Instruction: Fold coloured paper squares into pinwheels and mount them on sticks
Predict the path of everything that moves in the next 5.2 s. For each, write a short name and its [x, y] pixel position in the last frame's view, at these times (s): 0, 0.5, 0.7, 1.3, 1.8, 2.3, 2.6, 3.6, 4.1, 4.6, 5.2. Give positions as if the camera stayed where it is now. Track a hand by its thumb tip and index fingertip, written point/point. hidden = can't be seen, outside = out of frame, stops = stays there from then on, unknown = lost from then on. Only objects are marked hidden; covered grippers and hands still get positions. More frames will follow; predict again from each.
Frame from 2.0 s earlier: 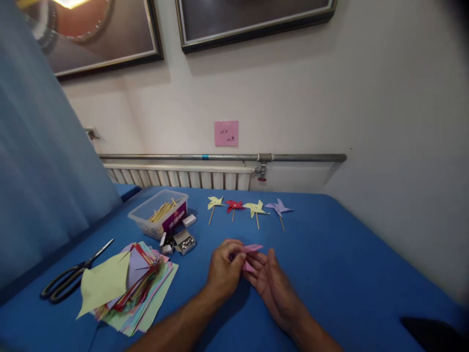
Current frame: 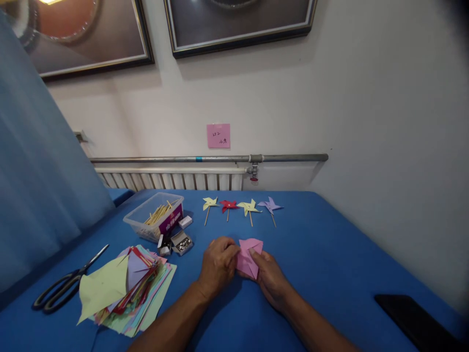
left hand: [233, 251]/[241, 252] [236, 252]/[238, 257] [235, 252]/[238, 257] [237, 253]/[238, 258] [244, 254]/[241, 256] [243, 252]/[234, 257] [245, 255]/[236, 259] [244, 255]/[237, 260] [244, 255]/[237, 260] [245, 255]/[238, 260] [244, 248]/[234, 259]
right hand: [247, 246]/[240, 249] [247, 247]/[240, 253] [248, 247]/[241, 253] [243, 252]/[239, 251] [245, 250]/[240, 252] [244, 251]/[241, 247] [248, 248]/[251, 253] stops

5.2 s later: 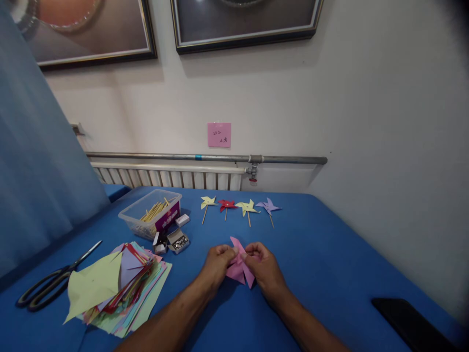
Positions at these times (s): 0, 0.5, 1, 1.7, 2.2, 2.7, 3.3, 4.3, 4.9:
left hand: [242, 247]/[232, 258] [244, 249]/[232, 259] [245, 254]/[233, 258] [242, 255]/[231, 258] [232, 249]/[224, 251] [234, 249]/[224, 252] [237, 252]/[226, 255] [242, 255]/[231, 257] [245, 263]/[242, 258]
right hand: [241, 253]/[245, 253] [242, 253]/[244, 252] [243, 252]/[245, 250] [242, 252]/[245, 248] [244, 251]/[241, 237] [243, 254]/[237, 251] [243, 263]/[239, 261] [238, 253]/[246, 260] [240, 260]/[243, 255]

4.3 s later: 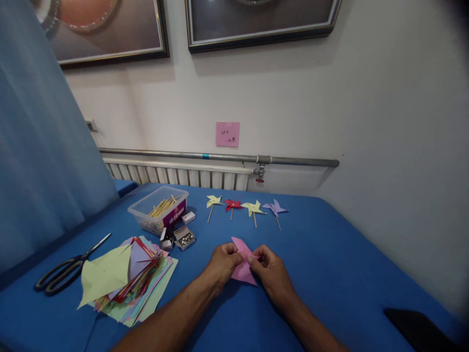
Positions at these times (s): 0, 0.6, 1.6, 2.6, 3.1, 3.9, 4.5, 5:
pink paper pinwheel: [243, 261] [246, 268] [239, 248] [249, 256] [250, 257] [251, 263] [250, 260] [252, 255]
left hand: [249, 255]/[237, 257] [253, 263]/[249, 259] [241, 243]/[238, 244] [253, 254]/[247, 253] [252, 258]/[246, 256] [256, 264]/[248, 261] [254, 261]/[249, 260] [189, 236]/[187, 238]
right hand: [245, 253]/[252, 260] [247, 261]/[250, 255] [245, 262]/[239, 253] [250, 252]/[257, 247] [250, 254]/[257, 247] [248, 260]/[244, 257] [249, 257]/[246, 256] [253, 252]/[249, 251]

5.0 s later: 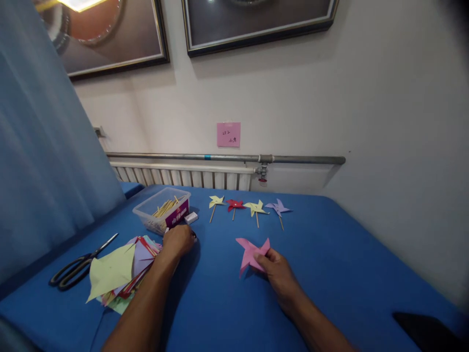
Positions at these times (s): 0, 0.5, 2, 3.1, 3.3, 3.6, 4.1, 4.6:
left hand: [190, 236]/[189, 238] [187, 238]/[190, 239] [190, 228]/[190, 227] [228, 260]/[232, 263] [228, 260]/[233, 261] [226, 258]/[229, 262] [230, 256]/[231, 262] [243, 261]/[248, 267]

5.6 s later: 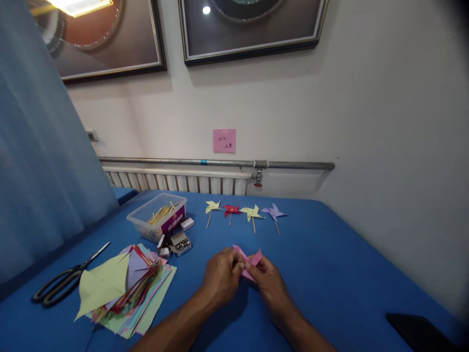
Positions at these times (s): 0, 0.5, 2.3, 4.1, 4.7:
thin wooden stick: hidden hidden hidden [157, 184] [233, 255]
left hand: [239, 263]/[240, 270] [238, 262]/[238, 268] [247, 265]/[243, 265] [166, 189]/[167, 190] [231, 255]/[232, 260]

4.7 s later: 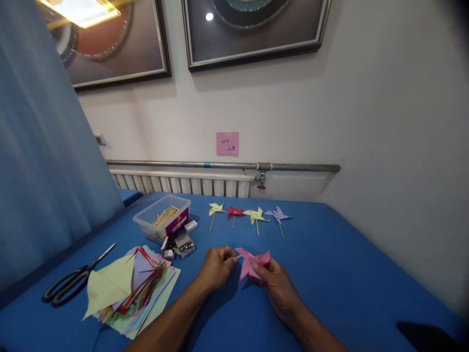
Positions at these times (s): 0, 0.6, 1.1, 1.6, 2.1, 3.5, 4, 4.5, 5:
pink paper pinwheel: [251, 263] [250, 263] [250, 263] [249, 265] [249, 263] [252, 263] [255, 258] [265, 255] [254, 263]
thin wooden stick: [237, 258] [240, 264] hidden hidden hidden hidden [245, 265] [248, 265] [245, 293]
small metal thumbtack: hidden hidden hidden hidden hidden hidden [254, 258] [265, 255] [254, 263]
left hand: [235, 258]/[235, 263] [241, 265]/[240, 270] [240, 268]/[241, 273] [240, 266]/[240, 270] [238, 267]/[240, 269] [240, 267]/[242, 273] [240, 266]/[243, 271] [240, 274]/[242, 279] [248, 283]/[247, 285]
right hand: [251, 260]/[252, 261] [248, 261]/[252, 264] [248, 261]/[252, 263] [247, 262]/[250, 263] [248, 262]/[251, 265] [249, 259]/[255, 265] [254, 254]/[256, 254] [262, 250]/[265, 251] [253, 262]/[255, 258]

